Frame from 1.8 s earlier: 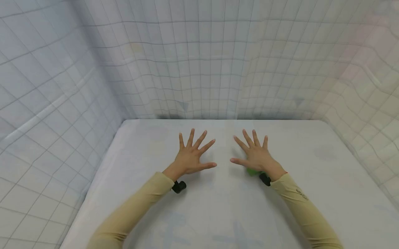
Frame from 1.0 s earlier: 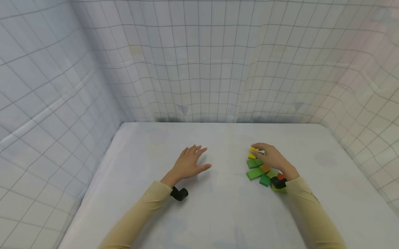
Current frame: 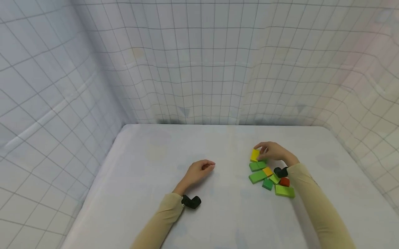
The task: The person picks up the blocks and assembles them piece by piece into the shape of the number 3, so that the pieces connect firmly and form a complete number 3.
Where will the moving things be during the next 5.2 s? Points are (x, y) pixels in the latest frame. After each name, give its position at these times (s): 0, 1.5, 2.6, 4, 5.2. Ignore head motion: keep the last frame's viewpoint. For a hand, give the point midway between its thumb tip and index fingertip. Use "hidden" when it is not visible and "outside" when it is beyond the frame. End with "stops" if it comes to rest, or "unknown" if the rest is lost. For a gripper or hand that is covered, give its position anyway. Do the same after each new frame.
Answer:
long yellow block: (255, 155) (237, 166) (227, 168) (218, 169) (218, 169)
right hand: (249, 154) (234, 164) (226, 168) (215, 168) (248, 167)

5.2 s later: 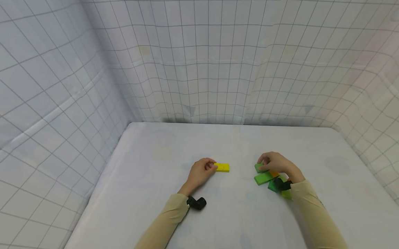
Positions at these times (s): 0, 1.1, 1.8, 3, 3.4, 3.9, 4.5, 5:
green square block: (259, 167) (239, 168) (235, 168) stops
right hand: (252, 166) (232, 166) (228, 167) (225, 167) (225, 167) (225, 167) (225, 166) (238, 157)

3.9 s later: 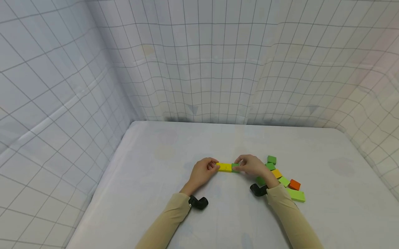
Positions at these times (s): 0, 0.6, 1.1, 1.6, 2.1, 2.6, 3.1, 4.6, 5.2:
green square block: (272, 160) (272, 160) (272, 160) (272, 160) (272, 160) (272, 160) (269, 159) (247, 158) (246, 159)
right hand: (227, 167) (227, 166) (240, 157) (258, 151) (269, 155) (270, 157) (267, 157) (244, 156) (240, 158)

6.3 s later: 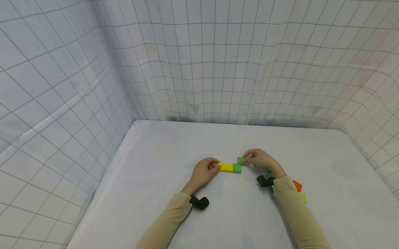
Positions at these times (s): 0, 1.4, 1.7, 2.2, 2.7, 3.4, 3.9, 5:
green square block: (271, 168) (271, 168) (271, 168) (271, 168) (271, 168) (265, 167) (256, 168) (250, 173)
right hand: (237, 159) (239, 157) (248, 155) (259, 161) (265, 163) (259, 165) (251, 165) (245, 171)

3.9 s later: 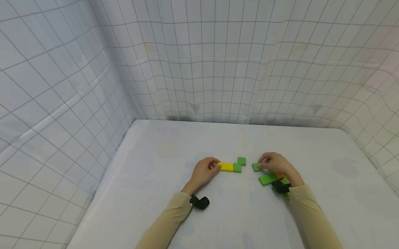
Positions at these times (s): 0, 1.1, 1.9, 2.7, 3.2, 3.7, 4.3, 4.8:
green square block: (257, 167) (250, 172) (250, 174) (245, 177) stops
right hand: (251, 165) (245, 170) (246, 176) (243, 178) (241, 178) (240, 178) (241, 175) (256, 168)

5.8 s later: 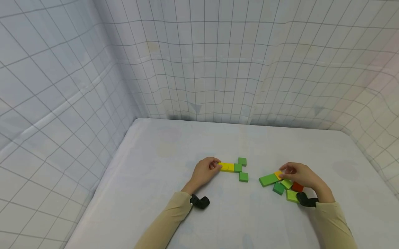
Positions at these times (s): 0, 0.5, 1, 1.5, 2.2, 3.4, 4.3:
orange-yellow square block: (279, 175) (278, 173) (269, 165) (261, 167) (258, 175) (257, 184) (248, 188)
right hand: (273, 173) (272, 172) (264, 165) (255, 166) (253, 174) (253, 187) (244, 192)

